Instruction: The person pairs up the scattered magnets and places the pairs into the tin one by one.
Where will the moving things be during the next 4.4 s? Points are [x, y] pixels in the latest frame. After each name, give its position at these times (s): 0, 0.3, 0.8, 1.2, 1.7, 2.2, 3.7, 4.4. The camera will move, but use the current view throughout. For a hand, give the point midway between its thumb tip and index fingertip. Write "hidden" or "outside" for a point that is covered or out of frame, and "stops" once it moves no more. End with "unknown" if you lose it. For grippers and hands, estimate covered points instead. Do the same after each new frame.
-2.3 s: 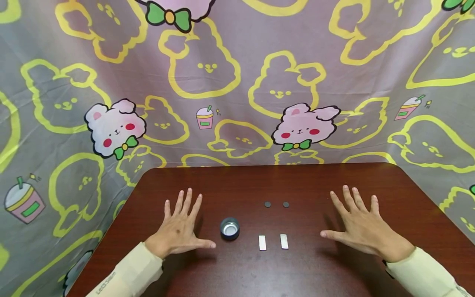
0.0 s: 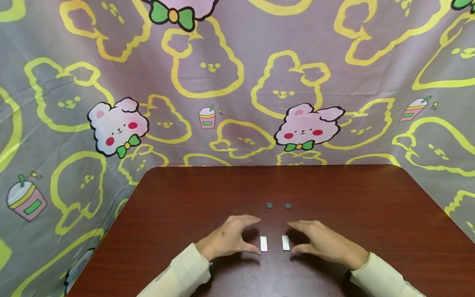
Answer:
silver rectangular magnet: [263, 243] [263, 243] [263, 243] [264, 243] [268, 242] [271, 241] stops
left hand: [261, 236] [266, 239] [269, 242] [268, 243] [272, 241] [276, 240] [244, 218] [232, 224]
right hand: [289, 237] [287, 238] [285, 240] [284, 243] [283, 243] [282, 242] stops

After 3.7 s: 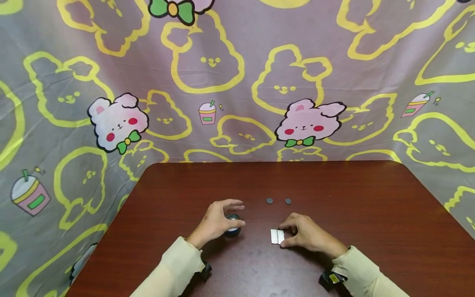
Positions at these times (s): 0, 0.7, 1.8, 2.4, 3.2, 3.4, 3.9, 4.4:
silver rectangular magnet: [274, 237] [274, 236] [269, 233] [252, 218] [238, 218] [236, 218] [234, 220] [232, 221]
silver rectangular magnet: [281, 237] [281, 236] [275, 233] [258, 219] [244, 219] [242, 219] [239, 221] [238, 222]
left hand: [245, 214] [232, 220] stops
right hand: [279, 239] [279, 239] [273, 233] [256, 218] [242, 219] [240, 219] [237, 221] [236, 221]

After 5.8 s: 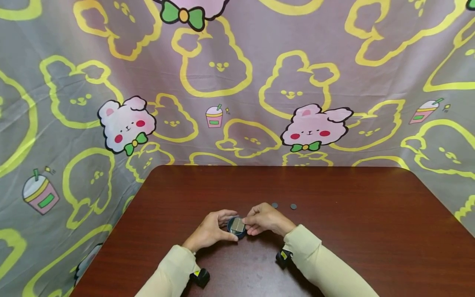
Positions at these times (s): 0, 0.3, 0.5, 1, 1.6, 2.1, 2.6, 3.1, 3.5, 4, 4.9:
left hand: [238, 226] [238, 226] [238, 226] [238, 226] [243, 217] [258, 209] [270, 204] [276, 204] [276, 205] [276, 206] [280, 208]
right hand: [243, 223] [243, 224] [243, 224] [242, 225] [250, 221] [267, 219] [287, 211] [293, 206] [295, 206] [293, 207] [286, 209]

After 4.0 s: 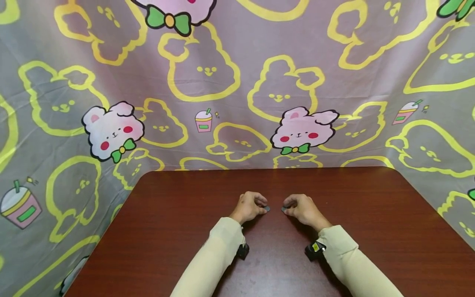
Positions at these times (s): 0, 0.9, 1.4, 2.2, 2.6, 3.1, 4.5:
left hand: [267, 208] [271, 210] [266, 207] [235, 222] [230, 230] stops

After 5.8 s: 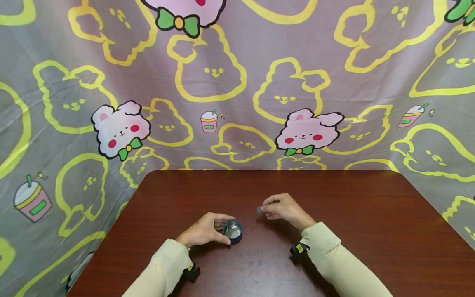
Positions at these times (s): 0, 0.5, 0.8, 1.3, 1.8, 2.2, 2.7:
dark gray round magnet: [260, 210] [251, 213] [246, 215] [239, 221] [234, 224] [232, 225] [234, 228]
dark gray round magnet: [263, 210] [254, 213] [249, 215] [242, 220] [237, 223] stops
right hand: [261, 210] [252, 213] [248, 216] [241, 220] [236, 223] stops

